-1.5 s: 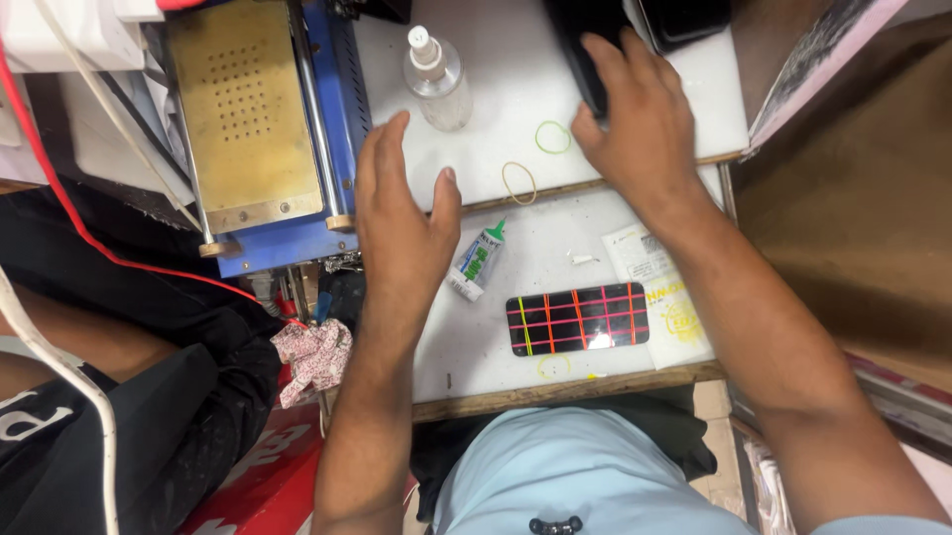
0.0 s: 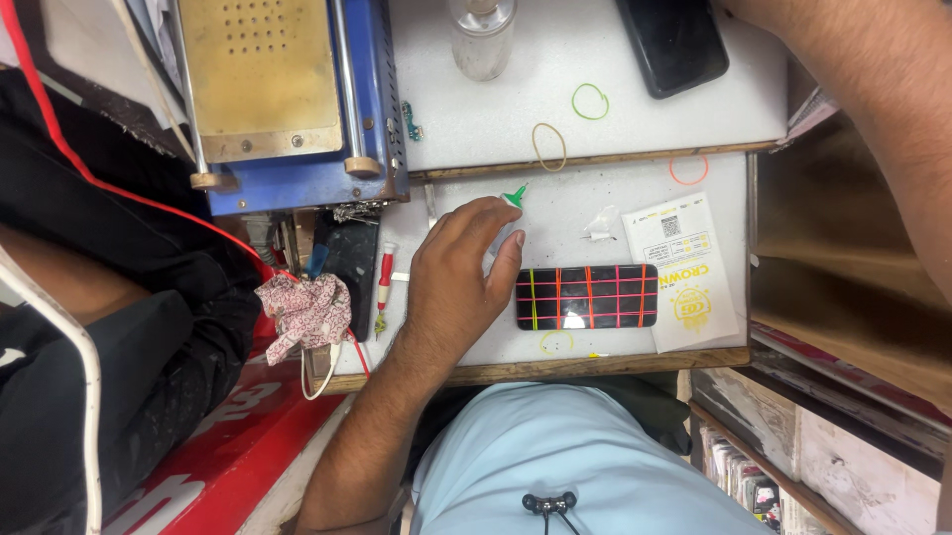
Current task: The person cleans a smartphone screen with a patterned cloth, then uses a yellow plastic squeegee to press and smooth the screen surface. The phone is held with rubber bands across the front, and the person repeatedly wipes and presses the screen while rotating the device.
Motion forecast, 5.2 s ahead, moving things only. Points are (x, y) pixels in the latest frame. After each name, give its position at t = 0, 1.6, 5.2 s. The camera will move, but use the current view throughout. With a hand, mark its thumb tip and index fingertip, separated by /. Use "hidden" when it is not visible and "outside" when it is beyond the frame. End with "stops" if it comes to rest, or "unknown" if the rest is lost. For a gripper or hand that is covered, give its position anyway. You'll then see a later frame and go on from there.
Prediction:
pink floral patterned cloth: (305, 312) (255, 335) (399, 330)
left hand: (517, 239)/(512, 214) (259, 348)/(250, 334) (326, 6)/outside

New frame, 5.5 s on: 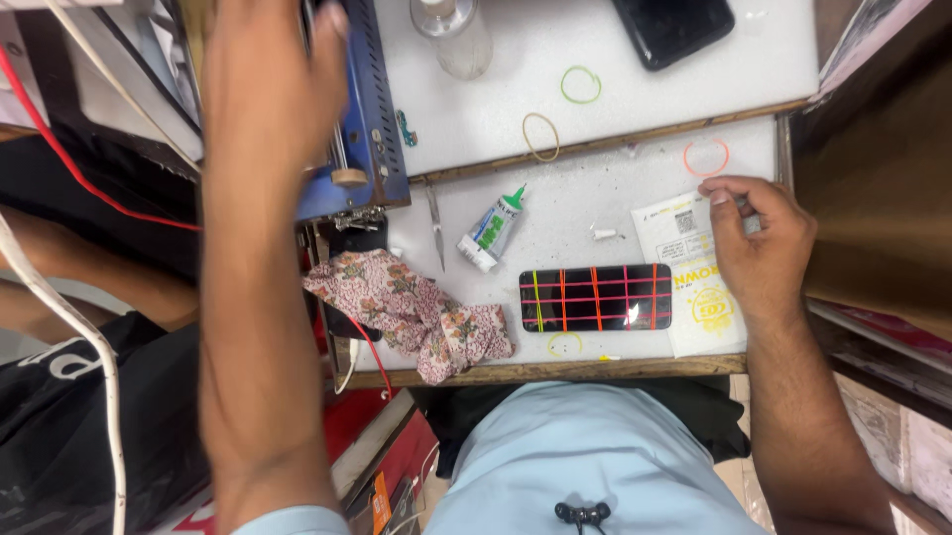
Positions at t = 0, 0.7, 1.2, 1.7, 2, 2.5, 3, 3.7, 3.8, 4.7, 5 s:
smartphone wrapped in rubber bands: (595, 297) (595, 297) (586, 299) (589, 308) (658, 300) (652, 307) (609, 406) (613, 425) stops
pink floral patterned cloth: (409, 309) (347, 292) (339, 249) stops
small metal blade: (415, 279) (415, 279) (415, 279) (415, 279) (412, 284) (425, 284) hidden hidden hidden (560, 349) (559, 349)
left hand: (338, 68)/(311, 7) (370, 341)/(359, 333) (362, 302)/(337, 272) (397, 307)/(378, 298) (416, 297)/(399, 279) (418, 293)/(415, 281) (471, 329)/(474, 316) (556, 377)/(561, 342) (556, 377)/(562, 342) (553, 370)/(558, 334) (557, 373)/(563, 331)
right hand: (718, 193)/(714, 187) (654, 256)/(646, 247) (579, 348)/(555, 287) (575, 346)/(574, 279) (616, 338)/(653, 232) (641, 314)/(652, 291) (606, 396)/(595, 356) (600, 419)/(588, 364) stops

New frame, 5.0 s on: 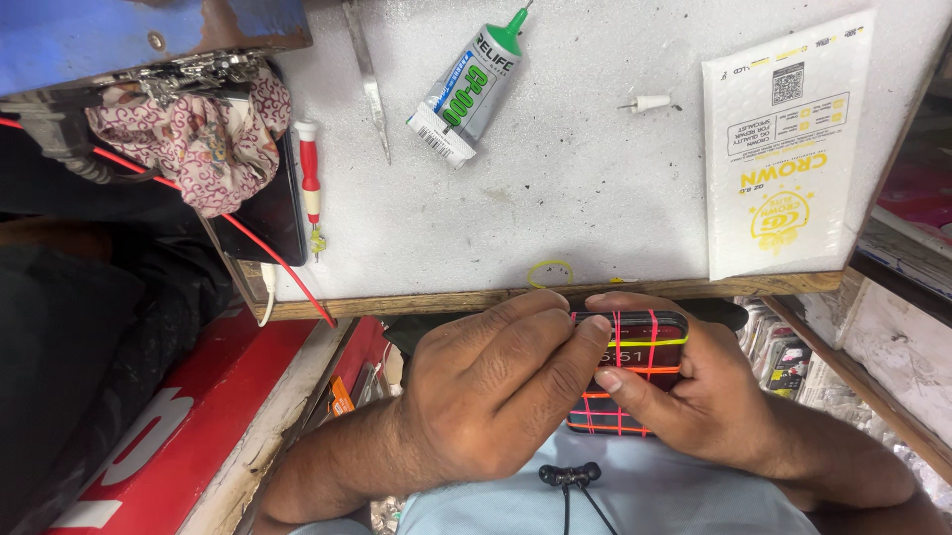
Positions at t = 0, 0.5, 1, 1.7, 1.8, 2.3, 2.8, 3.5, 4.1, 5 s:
smartphone wrapped in rubber bands: (625, 372) (617, 373) (618, 374) (611, 374) (611, 372) (605, 373) (605, 371) (609, 371) (609, 369) (621, 373)
small metal blade: (577, 317) (575, 315) (573, 315) (572, 314) (571, 310) (566, 312) (568, 312) (568, 314) (445, 309) hidden
left hand: (578, 368)/(601, 320) (578, 359)/(582, 322) (569, 361)/(574, 335) (575, 358)/(583, 325) (576, 356)/(581, 324) (573, 356)/(581, 321) (577, 356)/(580, 323) (576, 352)/(578, 320) (468, 320)/(457, 283) (519, 356)/(510, 336)
right hand: (609, 378)/(603, 306) (604, 378)/(595, 303) (603, 380)/(596, 305) (600, 379)/(591, 301) (600, 378)/(592, 301) (594, 378)/(587, 304) (591, 376)/(584, 301) (594, 376)/(590, 301) (605, 373)/(595, 306) (642, 355)/(611, 320)

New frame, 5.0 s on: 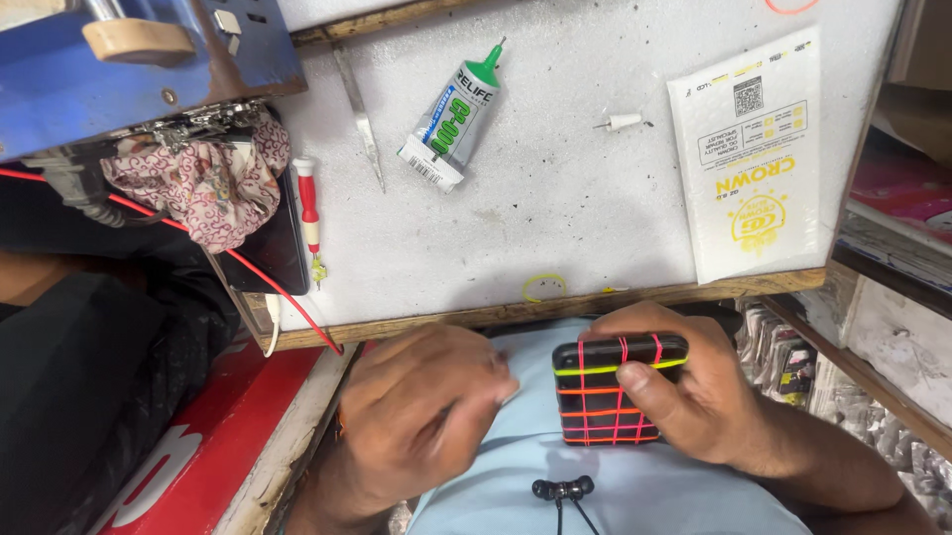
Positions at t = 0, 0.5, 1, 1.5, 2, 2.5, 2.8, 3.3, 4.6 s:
smartphone wrapped in rubber bands: (614, 388) (620, 393) (620, 394) (616, 389) (614, 378) (629, 393) (625, 382) (622, 368) (651, 298)
yellow plastic brush tool: hidden hidden hidden hidden (681, 75) (648, 72) (672, 62) (460, 291) (650, 320)
left hand: (510, 377)/(500, 358) (576, 380)/(589, 350) (576, 394)/(590, 356) (577, 394)/(595, 349) (375, 229)/(362, 200) (583, 122)/(581, 100) (603, 97)/(611, 65) (465, 344)/(464, 302) (569, 372)/(618, 305)
right hand: (632, 370)/(602, 338) (629, 375)/(634, 336) (630, 375)/(634, 338) (623, 369)/(629, 330) (629, 345)/(621, 306) (630, 360)/(665, 327) (620, 351)/(666, 323) (615, 340)/(663, 309) (631, 324)/(651, 216)

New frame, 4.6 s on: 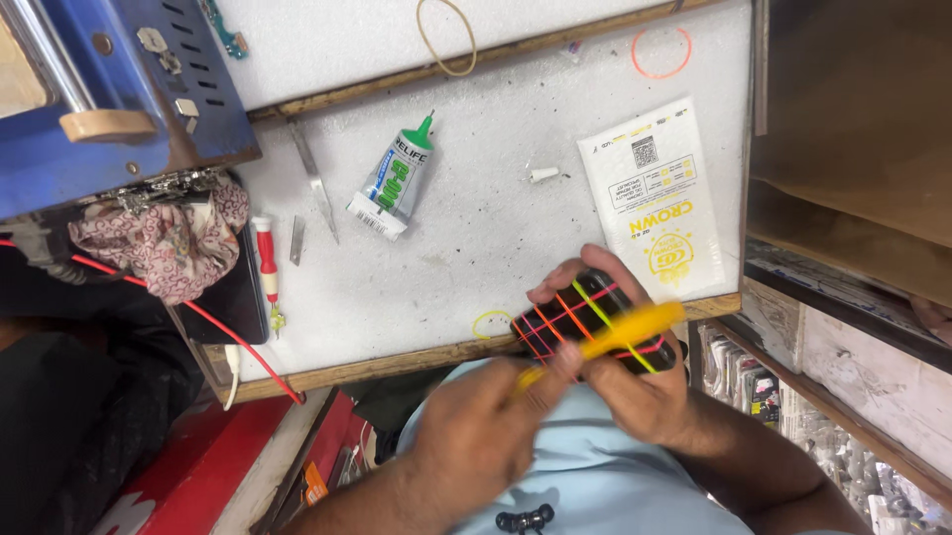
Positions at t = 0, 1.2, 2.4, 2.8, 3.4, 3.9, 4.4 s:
smartphone wrapped in rubber bands: (592, 327) (557, 291) (555, 293) (557, 289) (557, 290) (558, 286) (559, 294)
yellow plastic brush tool: (592, 348) (554, 287) (547, 294) (555, 298) (545, 299) (566, 319) (549, 295)
left hand: (525, 402)/(557, 337) (522, 362)/(554, 312) (512, 353)/(532, 297) (525, 351)/(548, 304) (507, 354)/(528, 302) (509, 372)/(545, 321) (510, 343)/(531, 296)
right hand: (578, 352)/(584, 252) (550, 308)/(555, 212) (552, 316)/(549, 220) stops

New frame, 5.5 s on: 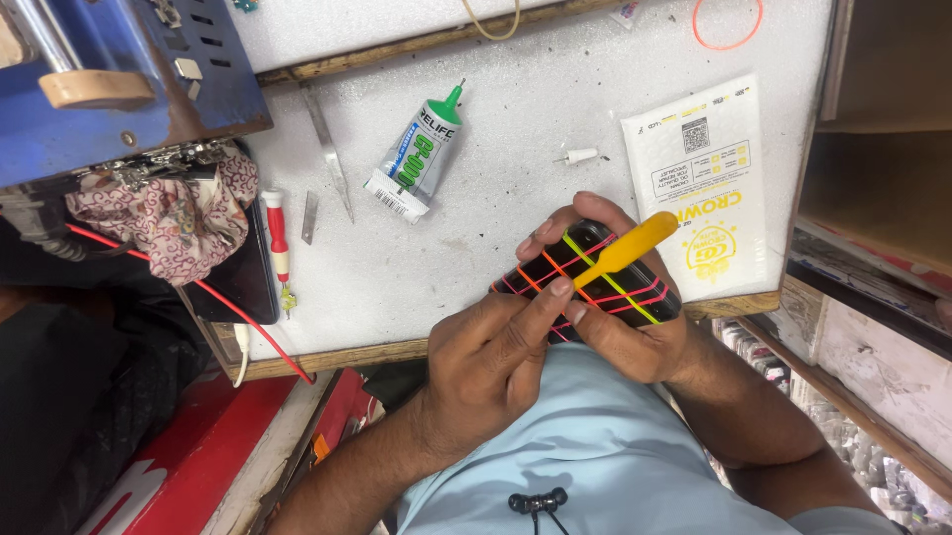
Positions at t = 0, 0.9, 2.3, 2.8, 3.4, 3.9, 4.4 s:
yellow plastic brush tool: (583, 276) (577, 268) outside (73, 87) (180, 62) (353, 300) (350, 293)
left hand: (543, 320)/(566, 279) (530, 322)/(558, 276) outside unknown
right hand: (579, 308)/(584, 203) (580, 302)/(588, 197) (599, 304)/(597, 171) (596, 303)/(593, 170) (592, 300)/(589, 171) stops

